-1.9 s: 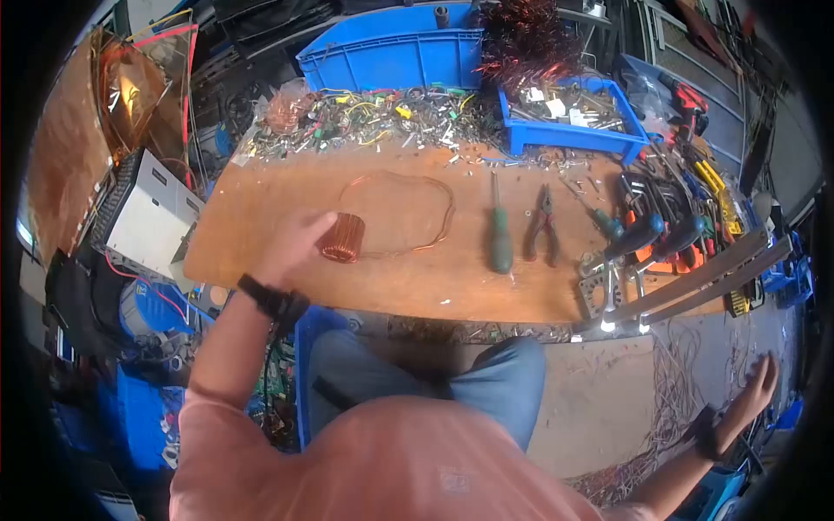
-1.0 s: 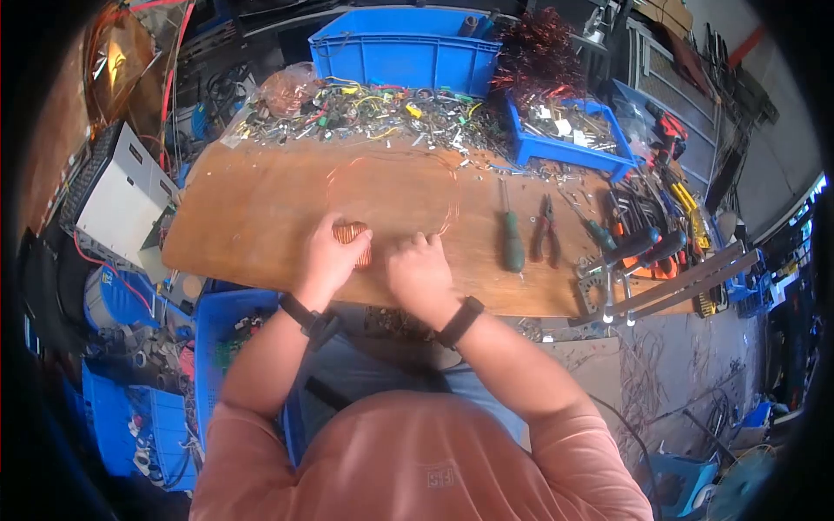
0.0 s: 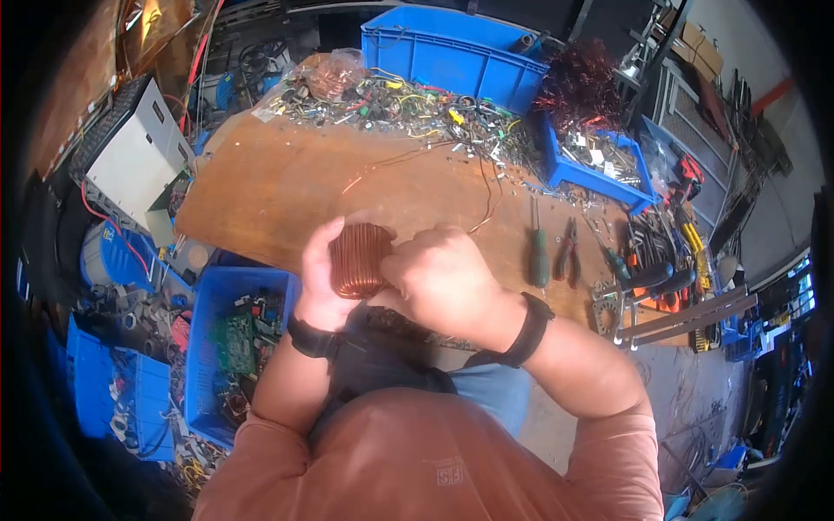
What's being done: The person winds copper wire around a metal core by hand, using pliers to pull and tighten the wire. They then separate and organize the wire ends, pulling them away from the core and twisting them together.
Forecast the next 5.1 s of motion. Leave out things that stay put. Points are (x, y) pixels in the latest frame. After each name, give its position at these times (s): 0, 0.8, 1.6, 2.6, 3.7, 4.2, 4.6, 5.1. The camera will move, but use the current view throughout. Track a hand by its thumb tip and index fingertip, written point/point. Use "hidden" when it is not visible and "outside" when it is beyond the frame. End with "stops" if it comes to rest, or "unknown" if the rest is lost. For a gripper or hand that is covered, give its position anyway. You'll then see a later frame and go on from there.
copper-wound toroidal coil: (361, 260) (338, 240) (306, 223) (348, 239) (389, 265) (396, 275) (390, 272) (389, 270)
left hand: (334, 219)/(374, 219) (311, 205)/(330, 204) (287, 200)/(273, 198) (344, 242)/(320, 213) (355, 231)/(382, 212) (361, 233)/(394, 235) (375, 246)/(372, 229) (346, 233)/(379, 234)
right hand: (383, 298)/(406, 283) (359, 271)/(381, 260) (337, 264)/(363, 270) (389, 277)/(411, 286) (415, 312)/(427, 319) (423, 315)/(438, 322) (427, 313)/(443, 315) (414, 309)/(442, 315)

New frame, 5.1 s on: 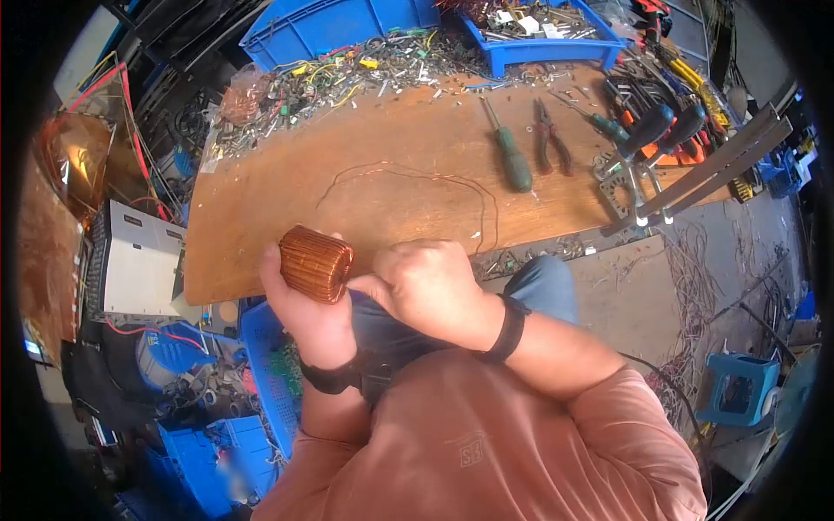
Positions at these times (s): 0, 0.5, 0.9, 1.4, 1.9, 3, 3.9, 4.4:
copper-wound toroidal coil: (314, 263) (324, 260) (321, 259) (329, 266) (323, 280) (317, 284) (281, 279) (276, 269)
red-handled needle-nose pliers: (550, 138) (550, 138) (550, 138) (550, 138) (550, 138) (550, 138) (550, 138) (541, 122)
left hand: (263, 249)/(296, 231) (277, 243)/(308, 230) (274, 245)/(304, 231) (269, 267)/(294, 227) (295, 331)/(317, 233) (296, 326)/(309, 237) (287, 301)/(270, 241) (294, 288)/(289, 236)
right hand: (359, 289)/(394, 282) (365, 272)/(398, 265) (362, 276)/(394, 268) (376, 290)/(409, 286) (374, 298)/(392, 282) (371, 317)/(366, 253) (509, 155)/(525, 136) (537, 142)/(554, 128)

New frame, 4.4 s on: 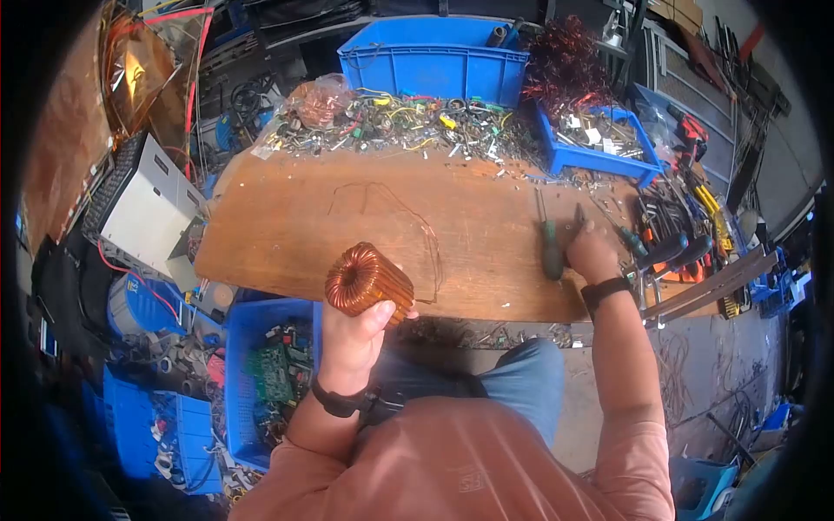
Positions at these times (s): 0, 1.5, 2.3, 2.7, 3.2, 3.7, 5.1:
copper-wound toroidal coil: (369, 283) (432, 313) (442, 315) (443, 316) (441, 324) (442, 328) (460, 338)
red-handled needle-nose pliers: (580, 224) (513, 322) (502, 328) (501, 325) (502, 336) (501, 348) (528, 329)
left hand: (388, 305)/(383, 258) (450, 335)/(434, 281) (453, 325)/(446, 285) (450, 327)/(447, 287) (444, 338)/(446, 294) (453, 347)/(452, 296) (464, 344)/(458, 307)
right hand: (573, 240)/(589, 232) (544, 350)/(516, 325) (528, 358)/(515, 331) (522, 346)/(507, 326) (525, 354)/(505, 333) (503, 372)/(501, 358) (557, 344)/(547, 339)

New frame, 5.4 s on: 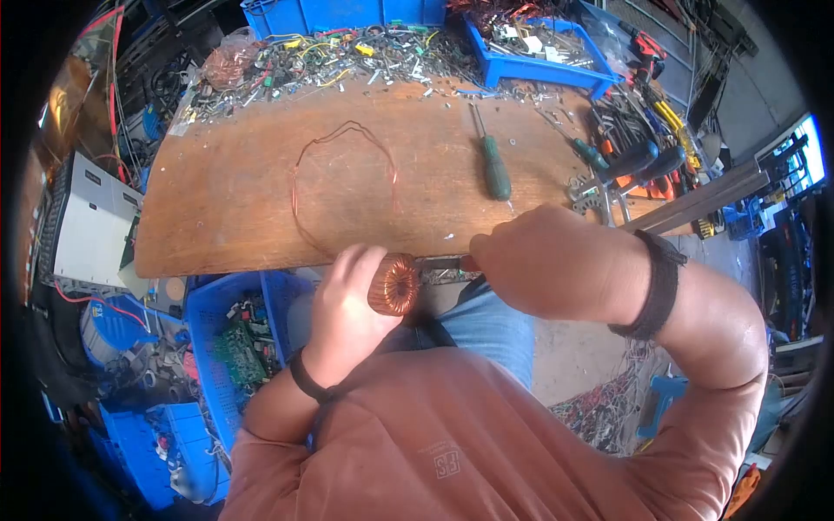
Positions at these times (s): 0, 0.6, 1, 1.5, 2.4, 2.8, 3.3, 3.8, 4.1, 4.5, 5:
copper-wound toroidal coil: (394, 285) (369, 302) (370, 302) (378, 280) (392, 282) (382, 284) (375, 269) (394, 273) (394, 276) (376, 275) (381, 279)
red-handled needle-nose pliers: (461, 264) (468, 297) (459, 311) (477, 290) (471, 307) (482, 300) (466, 284) (461, 276) (465, 286) (475, 282) (471, 278)
left hand: (402, 291)/(385, 251) (396, 322)/(370, 257) (403, 336)/(375, 258) (412, 302)/(381, 240) (421, 306)/(392, 243) (416, 308)/(387, 238) (409, 296)/(375, 229) (416, 299)/(391, 236) (414, 301)/(395, 237) (397, 290)/(376, 238) (405, 308)/(375, 246)
right hand: (505, 277)/(497, 268) (486, 332)/(482, 325) (478, 346)/(446, 342) (504, 319)/(488, 296) (478, 340)/(475, 310) (490, 339)/(457, 328) (476, 317)/(452, 303) (476, 299)/(474, 279) (469, 316)/(465, 298) (489, 310)/(456, 302) (481, 309)/(459, 291)

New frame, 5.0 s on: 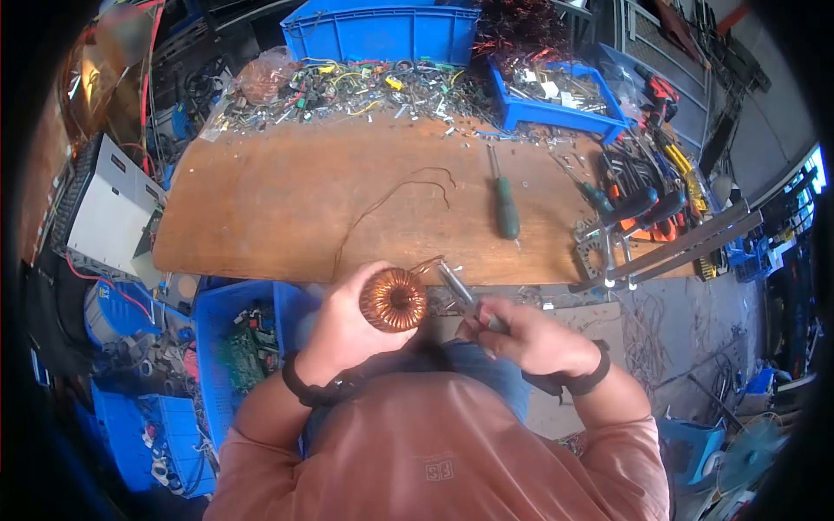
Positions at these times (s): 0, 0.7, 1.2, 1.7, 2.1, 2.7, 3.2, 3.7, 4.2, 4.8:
copper-wound toroidal coil: (394, 300) (400, 303) (387, 299) (398, 309) (397, 298) (399, 297) (388, 291) (384, 300) (405, 309) (411, 298)
red-handled needle-nose pliers: (474, 306) (465, 307) (502, 267) (501, 283) (477, 303) (456, 295) (483, 279) (519, 264) (512, 264) (463, 302)
left hand: (412, 327)/(391, 269) (416, 324)/(401, 270) (414, 324)/(394, 267) (417, 337)/(399, 274) (418, 324)/(395, 266) (419, 327)/(397, 262) (406, 312)/(389, 257) (407, 322)/(393, 268) (425, 330)/(406, 275) (429, 319)/(413, 264)
right hand: (481, 334)/(462, 317) (470, 330)/(467, 303) (518, 291)/(480, 274) (501, 322)/(480, 309) (492, 317)/(490, 306) (477, 309)/(476, 292) (478, 315)/(480, 310) (536, 296)/(507, 295) (513, 303)/(500, 291) (482, 312)/(479, 297)

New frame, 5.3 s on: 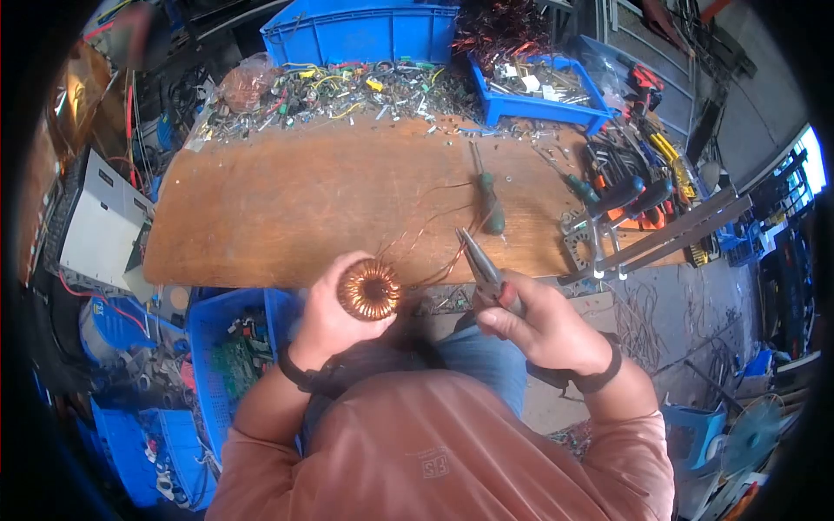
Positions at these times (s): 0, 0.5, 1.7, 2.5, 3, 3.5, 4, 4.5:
copper-wound toroidal coil: (369, 289) (342, 291) (272, 291) (290, 278) (262, 250) (223, 219) (205, 244) (219, 245)
red-handled needle-nose pliers: (491, 283) (544, 155) (520, 175) (515, 182) stops
left hand: (391, 316)/(371, 263) (369, 317)/(343, 264) (271, 307)/(277, 256) (255, 267)/(289, 243) (234, 233)/(266, 221) (200, 211)/(228, 193) (154, 256)/(193, 202) (177, 237)/(204, 212)
right hand: (485, 317)/(489, 305) (558, 139)/(530, 154) (510, 183)/(518, 170) (342, 300)/(348, 272) (297, 283)/(331, 266) (264, 237)/(307, 235) (303, 269)/(330, 259) (331, 260)/(350, 258)

